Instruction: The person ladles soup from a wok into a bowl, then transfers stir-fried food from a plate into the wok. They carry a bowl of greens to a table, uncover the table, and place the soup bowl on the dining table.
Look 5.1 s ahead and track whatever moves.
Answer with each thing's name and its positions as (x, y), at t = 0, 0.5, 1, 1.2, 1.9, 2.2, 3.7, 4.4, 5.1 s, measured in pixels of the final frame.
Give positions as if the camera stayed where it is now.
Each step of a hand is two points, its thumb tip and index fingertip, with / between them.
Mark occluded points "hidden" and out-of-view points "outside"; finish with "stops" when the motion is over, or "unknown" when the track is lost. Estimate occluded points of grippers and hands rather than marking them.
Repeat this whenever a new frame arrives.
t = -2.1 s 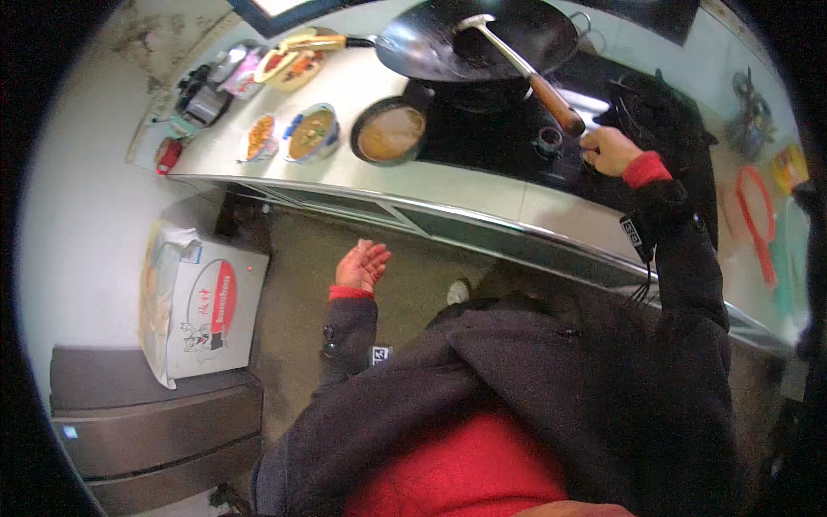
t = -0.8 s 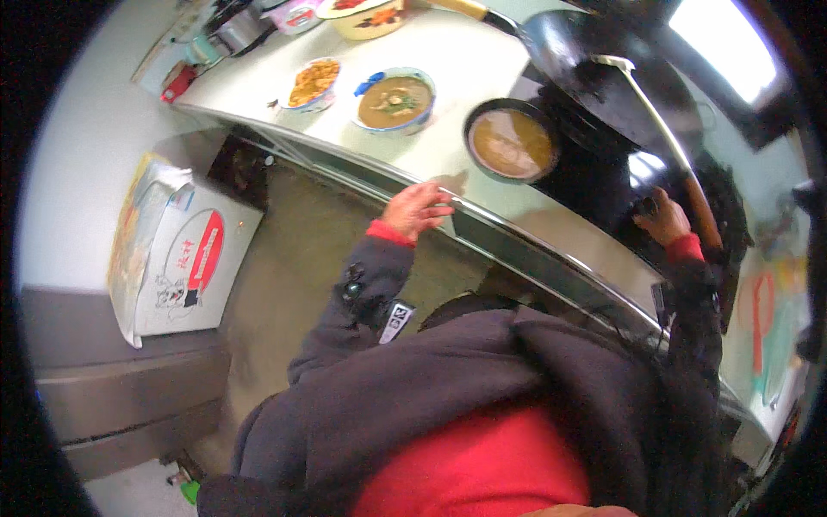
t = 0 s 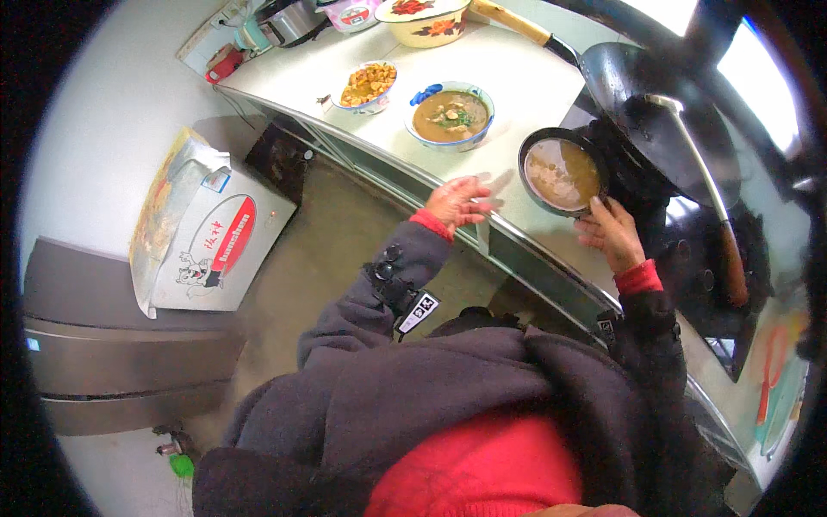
black bowl of bean soup: (562, 172) (552, 158) (545, 153) (543, 154) (515, 141) (492, 134) (467, 124) (462, 107) (462, 107)
blue-and-white bowl of soup with herbs: (451, 116) (440, 104) (442, 104) (435, 103) (436, 83) (435, 77) stops
left hand: (471, 177)/(476, 177) (379, 92)/(388, 90) (378, 81)/(392, 74) (374, 80)/(388, 72) (381, 68)/(392, 62) (382, 64)/(390, 58) (399, 98)/(408, 107) (352, 91)/(364, 101) (277, 87)/(288, 92)
right hand: (595, 197)/(590, 196) (536, 145)/(536, 141) (512, 130)/(520, 126) (513, 131)/(520, 127) (484, 117)/(490, 109) (462, 110)/(467, 105) (457, 107)/(460, 123) (376, 89)/(365, 105) (414, 225)/(431, 217)

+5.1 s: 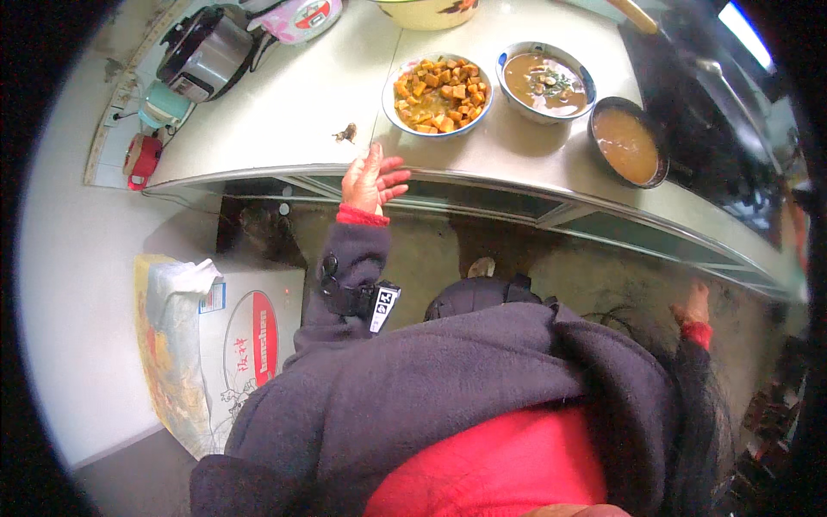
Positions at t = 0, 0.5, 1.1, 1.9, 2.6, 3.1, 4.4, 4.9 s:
floral bowl with blue rim: (438, 96) (437, 89) (512, 91) (753, 171) (716, 70) (731, 77) (774, 112) (775, 138)
left hand: (378, 147)/(386, 151) (442, 97)/(443, 86) (524, 72)/(521, 55) unknown
right hand: (682, 293)/(693, 279) (714, 287)/(720, 283) (700, 118)/(658, 101) unknown

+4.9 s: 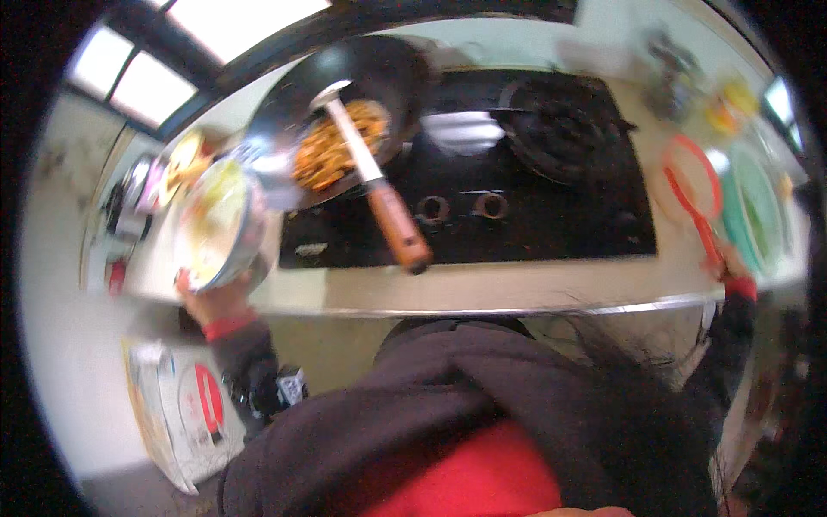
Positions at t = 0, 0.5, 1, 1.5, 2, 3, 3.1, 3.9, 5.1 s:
floral bowl with blue rim: (220, 225) (186, 290) (181, 302) (183, 303) (192, 301) (268, 309) (268, 310) (233, 305) (221, 297)
metal spatula with wooden handle: (364, 165) (364, 165) (364, 165) (364, 165) (364, 165) (364, 165) (364, 165) (364, 165) (299, 199)
red plastic water scoop: (691, 184) (706, 152) (403, 21) (269, 102) (255, 99) (647, 203) (646, 202) (562, 210) (562, 210)
black stove knob: (433, 209) (433, 209) (433, 209) (433, 209) (433, 209) (433, 209) (433, 209) (404, 224) (335, 247)
left hand: (183, 265)/(204, 227) (161, 313)/(174, 284) (161, 317)/(178, 293) (164, 313)/(183, 295) (172, 309)/(193, 294) (242, 329)/(261, 307) (243, 330)/(261, 307) (213, 321)/(227, 301) (209, 310)/(218, 290)
right hand: (718, 234)/(712, 246) (698, 263)/(696, 267) (232, 199)/(277, 157) (194, 223)/(185, 194) (200, 214)/(176, 196) (650, 236)/(629, 246) (652, 239)/(629, 247) (319, 267)/(304, 247) (231, 294)/(236, 260)

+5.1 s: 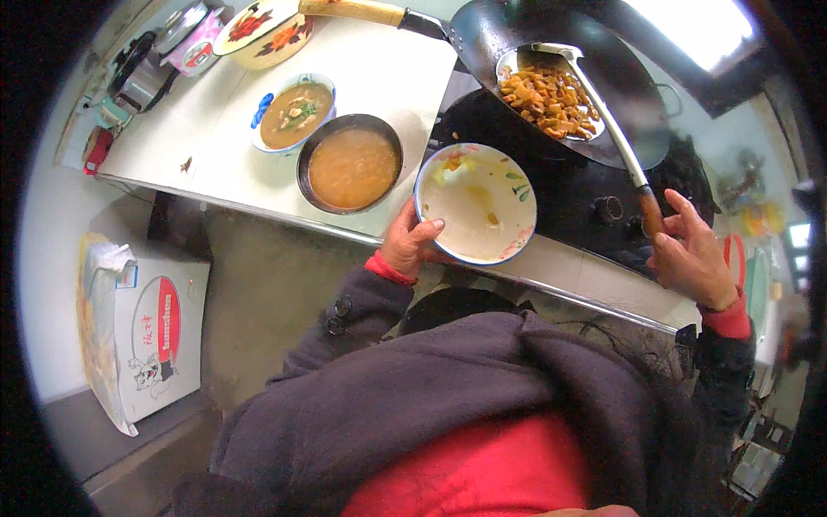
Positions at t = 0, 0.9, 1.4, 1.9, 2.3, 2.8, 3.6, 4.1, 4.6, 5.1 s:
floral bowl with blue rim: (476, 204) (485, 208) (484, 205) (488, 197) (495, 191) (492, 189) (494, 193) (497, 191) stops
metal spatula with wooden handle: (622, 145) (673, 195) (661, 169) (651, 173) (713, 196) (686, 160) (651, 136) (649, 132) (720, 195) (706, 184)
left hand: (438, 220)/(439, 187) (446, 228)/(446, 197) (446, 224)/(446, 194) (453, 219)/(452, 188) (459, 210)/(458, 180) (454, 205)/(452, 182) (452, 210)/(453, 194) (453, 207)/(454, 191) (457, 199)/(460, 185) (451, 203)/(454, 190)
right hand: (665, 239)/(671, 197) (761, 350)/(752, 304) (742, 299)/(730, 255) (729, 285)/(716, 243) (793, 331)/(785, 289) (768, 272)/(759, 226) (726, 233)/(719, 189) (710, 225)/(707, 185) (773, 312)/(778, 271) (779, 287)/(779, 245)

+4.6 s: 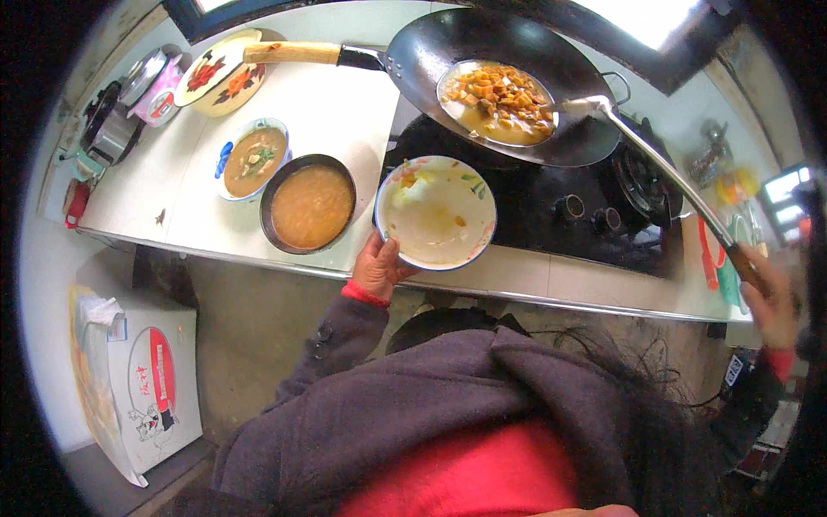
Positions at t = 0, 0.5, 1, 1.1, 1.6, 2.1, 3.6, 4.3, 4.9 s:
floral bowl with blue rim: (435, 213) (421, 222) (419, 226) (410, 225) (390, 239) (392, 243) (359, 273) (355, 450) (175, 486)
metal spatula with wooden handle: (672, 177) (656, 167) (635, 159) (641, 156) (578, 119) (584, 107) (576, 137) (587, 131) (587, 131)
left hand: (392, 235)/(398, 220) (387, 240)/(393, 225) (386, 242)/(393, 227) (386, 242)/(392, 227) (378, 248)/(385, 231) (378, 248)/(384, 232) (383, 276)/(382, 247) (363, 361)/(362, 320) (204, 414)/(200, 379)
right hand: (747, 288)/(747, 244) (750, 261)/(743, 217) (745, 270)/(739, 228) (747, 265)/(740, 224) (667, 209)/(651, 167) (651, 193)/(641, 158) (607, 230)/(605, 194) (573, 312)/(569, 311) (371, 244)/(380, 245)

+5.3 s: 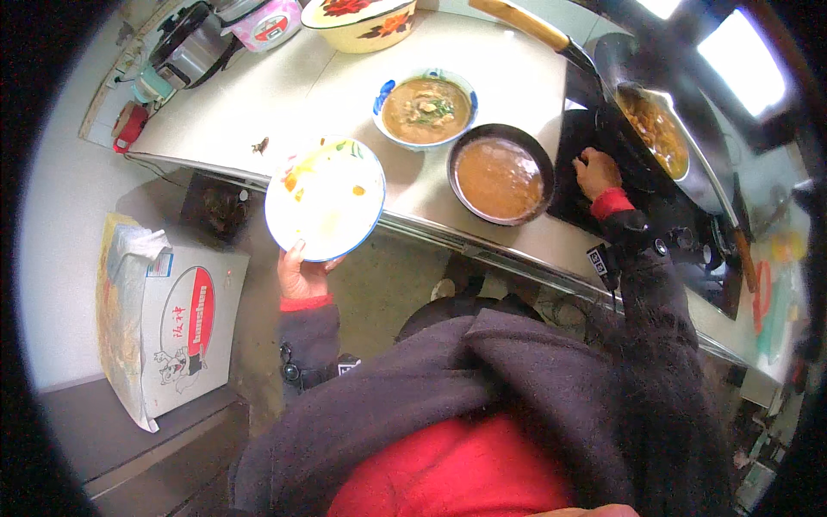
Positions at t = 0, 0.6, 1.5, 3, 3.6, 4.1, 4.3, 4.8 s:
floral bowl with blue rim: (326, 199) (256, 145) (406, 71) (667, 404) hidden hidden hidden hidden
left hand: (298, 247)/(301, 219) (274, 189)/(279, 172) (340, 115)/(338, 107) (668, 405)/(657, 407) (753, 385)/(748, 386) (776, 401)/(774, 401) (786, 398)/(781, 397) (800, 362)/(796, 358)
right hand: (575, 161)/(584, 161) (542, 142)/(547, 146) (640, 254)/(640, 253) (672, 497)/(670, 496) (696, 477)/(693, 478) (715, 483)/(713, 484) (729, 477)/(727, 478) (753, 447)/(752, 447)

